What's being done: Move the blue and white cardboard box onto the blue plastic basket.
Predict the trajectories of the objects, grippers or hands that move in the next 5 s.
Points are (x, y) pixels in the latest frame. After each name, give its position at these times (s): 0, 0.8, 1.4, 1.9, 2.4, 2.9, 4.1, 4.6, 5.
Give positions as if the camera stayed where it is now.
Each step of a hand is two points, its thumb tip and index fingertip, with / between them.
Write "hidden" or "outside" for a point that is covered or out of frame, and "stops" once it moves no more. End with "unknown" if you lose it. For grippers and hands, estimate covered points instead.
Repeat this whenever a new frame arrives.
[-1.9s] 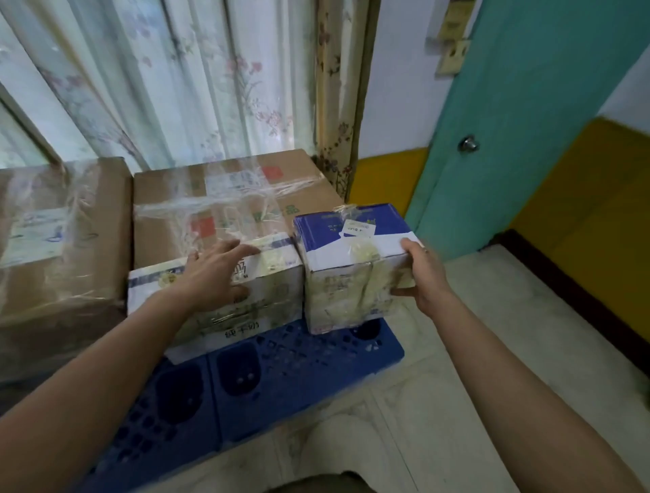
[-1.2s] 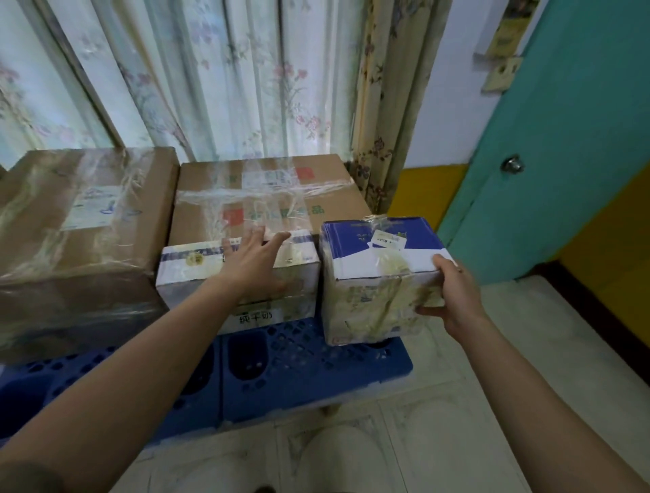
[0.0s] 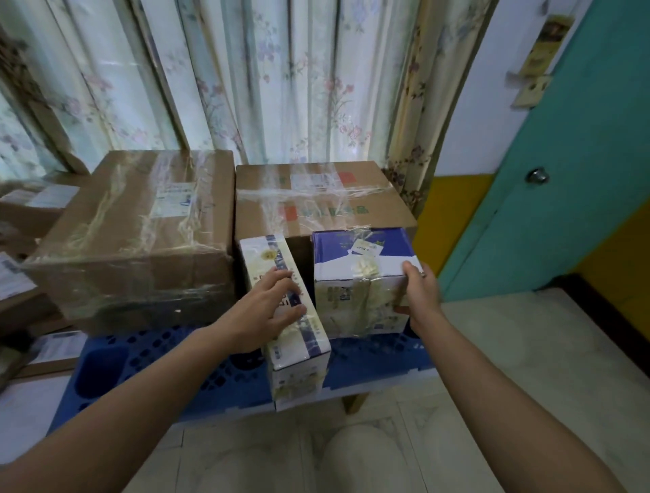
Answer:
blue and white cardboard box: (364, 278) (374, 266) (381, 267) stops
long white milk carton box: (284, 317) (283, 313) (280, 311) (277, 317) (277, 329) (275, 359) (112, 326) (117, 326) (108, 329)
left hand: (306, 307)/(304, 298) (300, 313)/(297, 290) (292, 312)/(295, 288) (289, 324)/(296, 294) (248, 324)/(264, 309) (245, 359)/(207, 287) (59, 340)/(21, 305) (69, 344)/(44, 290) (54, 356)/(41, 295)
right hand: (405, 263)/(403, 260) (353, 266)/(366, 246) (337, 281)/(349, 250) (305, 282)/(312, 264) (272, 295)/(305, 285) (254, 343)/(272, 295) (172, 309)/(209, 288) (169, 303)/(197, 284) (157, 307)/(212, 277)

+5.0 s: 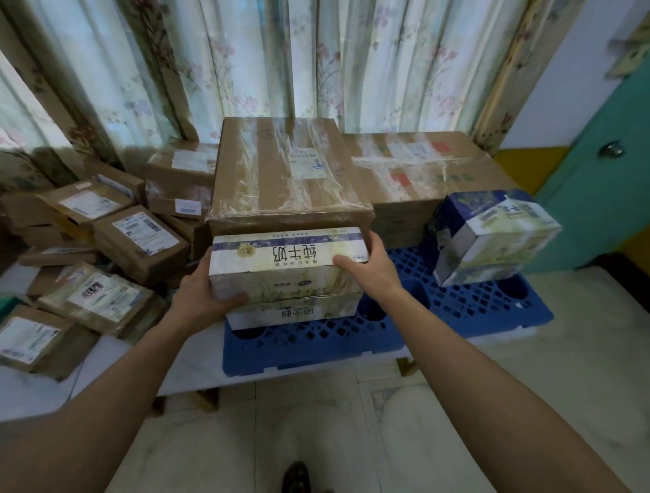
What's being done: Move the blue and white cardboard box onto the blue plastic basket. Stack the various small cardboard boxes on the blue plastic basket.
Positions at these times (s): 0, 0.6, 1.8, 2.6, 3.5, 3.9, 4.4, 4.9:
brown box with blue-printed tape: hidden outside outside outside outside outside (164, 477) (467, 380)
left hand: (251, 298)/(221, 247) outside outside outside outside outside (112, 308)/(117, 319) (351, 322)/(356, 335)
right hand: (334, 258)/(363, 234) (71, 297)/(87, 243) outside outside outside outside outside (573, 467)/(631, 464)

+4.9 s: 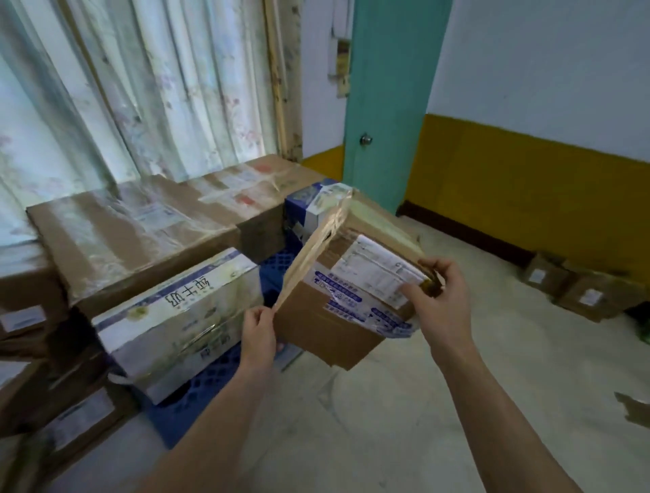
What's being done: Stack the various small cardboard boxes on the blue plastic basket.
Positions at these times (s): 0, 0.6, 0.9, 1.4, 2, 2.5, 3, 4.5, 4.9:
brown box with blue-printed tape: (350, 285) (305, 247) (288, 238) (283, 232) (290, 224) stops
left hand: (266, 306)/(275, 313) (283, 315)/(285, 306) (279, 290)/(276, 288) (279, 271)/(272, 272) (207, 301)/(197, 290) unknown
right hand: (407, 284)/(421, 264) (332, 223)/(333, 209) (317, 219)/(318, 205) (319, 211)/(316, 204) (219, 224)/(202, 218) outside outside unknown

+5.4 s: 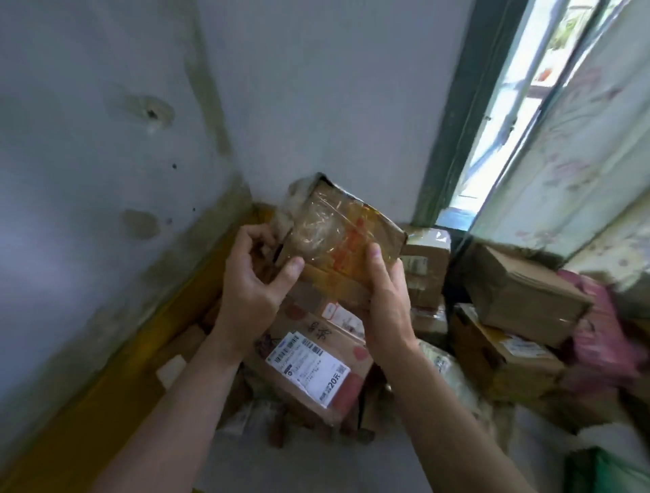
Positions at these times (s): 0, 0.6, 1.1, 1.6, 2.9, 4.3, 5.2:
brown box wrapped in yellowish tape: (335, 242) outside hidden hidden hidden outside outside
left hand: (301, 262)/(281, 247) outside unknown

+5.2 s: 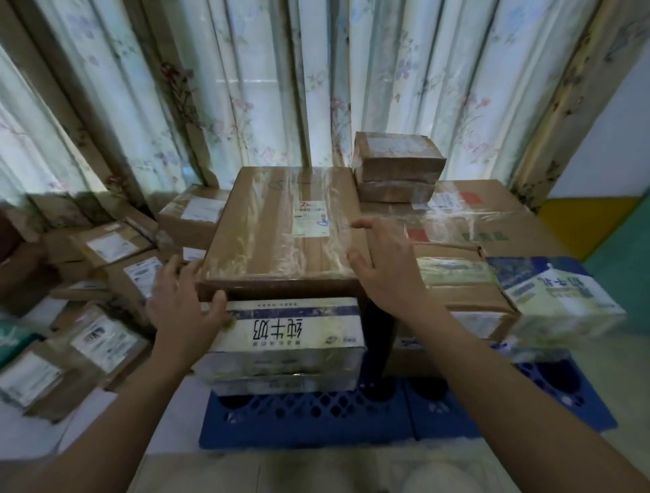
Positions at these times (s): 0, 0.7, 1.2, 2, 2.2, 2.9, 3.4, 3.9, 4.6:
brown box with white label and yellow sticker: (195, 219) (195, 219) (195, 219) (195, 219) (196, 220) (83, 149) (153, 167) (380, 170) (426, 179)
left hand: (220, 290)/(200, 267) (261, 321)/(234, 289) (70, 345)/(52, 317) (127, 234)/(131, 223) (164, 203)/(167, 204) (44, 176)/(37, 149) (109, 192)/(111, 148) (317, 204)/(311, 160) (379, 198)/(375, 173)
right hand: (351, 250)/(352, 226) (353, 326)/(351, 302) (142, 318)/(138, 292) (180, 252)/(221, 250) (192, 241)/(228, 243) (65, 182)/(152, 176) (185, 232)/(222, 214) (434, 211)/(475, 185) (480, 173)/(488, 165)

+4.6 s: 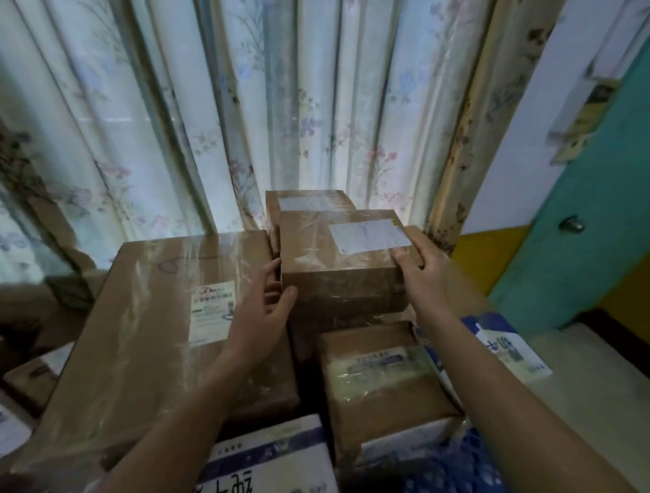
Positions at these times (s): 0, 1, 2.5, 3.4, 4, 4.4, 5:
left hand: (293, 289)/(285, 259) (217, 343)/(195, 314) outside outside outside outside outside
right hand: (399, 246)/(405, 234) (302, 291)/(302, 251) outside outside outside outside outside

